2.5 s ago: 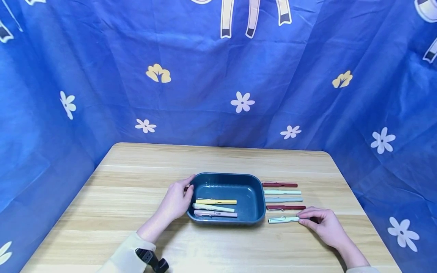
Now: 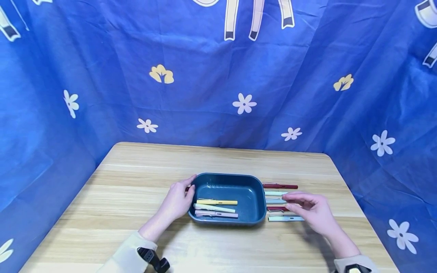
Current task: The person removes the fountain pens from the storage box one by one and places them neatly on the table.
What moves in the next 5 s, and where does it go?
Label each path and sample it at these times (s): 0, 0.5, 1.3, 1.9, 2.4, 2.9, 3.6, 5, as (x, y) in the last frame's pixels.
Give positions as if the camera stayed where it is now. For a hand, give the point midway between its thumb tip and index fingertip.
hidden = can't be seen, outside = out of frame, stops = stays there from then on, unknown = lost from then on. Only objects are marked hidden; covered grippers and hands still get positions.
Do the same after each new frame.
yellow fountain pen: (217, 202) (217, 202) (217, 202) (217, 202) (216, 202) (216, 201) (217, 196) (230, 192)
right hand: (275, 204) (249, 197) (224, 191) (211, 198) (210, 202) (210, 201) (210, 197) (226, 193)

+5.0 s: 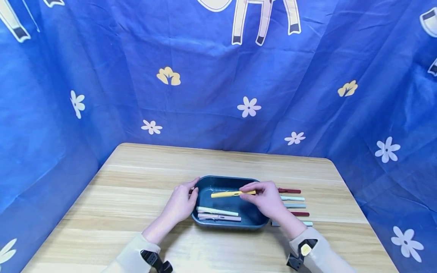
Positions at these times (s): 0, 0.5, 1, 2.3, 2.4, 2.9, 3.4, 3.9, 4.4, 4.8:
yellow fountain pen: (233, 193) (249, 191) (263, 192) (297, 208) (298, 211) (303, 218) (302, 229) stops
right hand: (229, 194) (245, 192) (260, 193) (293, 212) (294, 214) (299, 222) (297, 232) (295, 235) stops

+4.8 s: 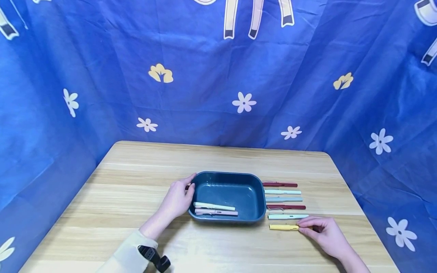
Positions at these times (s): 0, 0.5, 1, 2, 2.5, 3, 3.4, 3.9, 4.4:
yellow fountain pen: (291, 227) (291, 227) (304, 226) stops
right hand: (288, 230) (288, 229) (291, 224) (261, 197) (244, 191) (228, 191) (217, 193) (208, 199) (206, 203)

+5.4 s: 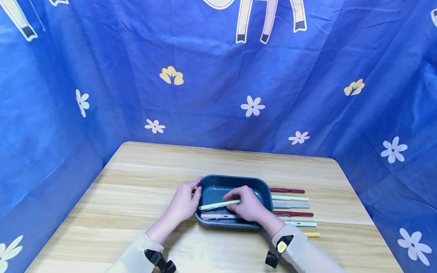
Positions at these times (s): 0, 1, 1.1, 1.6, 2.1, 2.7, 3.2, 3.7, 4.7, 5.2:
pale green fountain pen: (220, 205) (221, 202) (221, 202) (228, 199) (241, 194) (261, 197) (276, 207) (293, 221) (306, 241) (306, 245)
right hand: (213, 204) (215, 201) (215, 201) (223, 198) (239, 193) (260, 197) (276, 208) (295, 223) (307, 245) (306, 246)

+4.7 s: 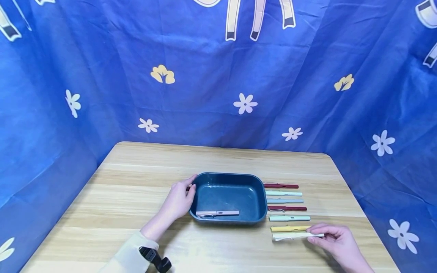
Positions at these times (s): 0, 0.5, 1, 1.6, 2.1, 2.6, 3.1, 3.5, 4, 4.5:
pale green fountain pen: (298, 235) (298, 238) (296, 237) (296, 237) (294, 237) (288, 239) stops
right hand: (300, 239) (299, 240) (296, 241) (294, 240) (295, 240) (291, 229) (269, 215) (254, 206) (241, 199) (226, 197)

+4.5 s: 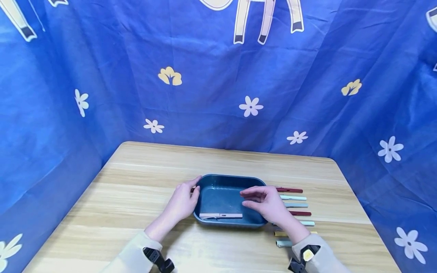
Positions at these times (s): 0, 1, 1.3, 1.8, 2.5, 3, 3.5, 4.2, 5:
lilac fountain pen: (221, 215) (221, 215) (221, 215) (221, 214) (224, 207) (225, 203) (233, 198) (258, 189) (280, 199)
right hand: (231, 199) (212, 208) (212, 213) (214, 214) (215, 207) (217, 204) (226, 199) (252, 190) (276, 201)

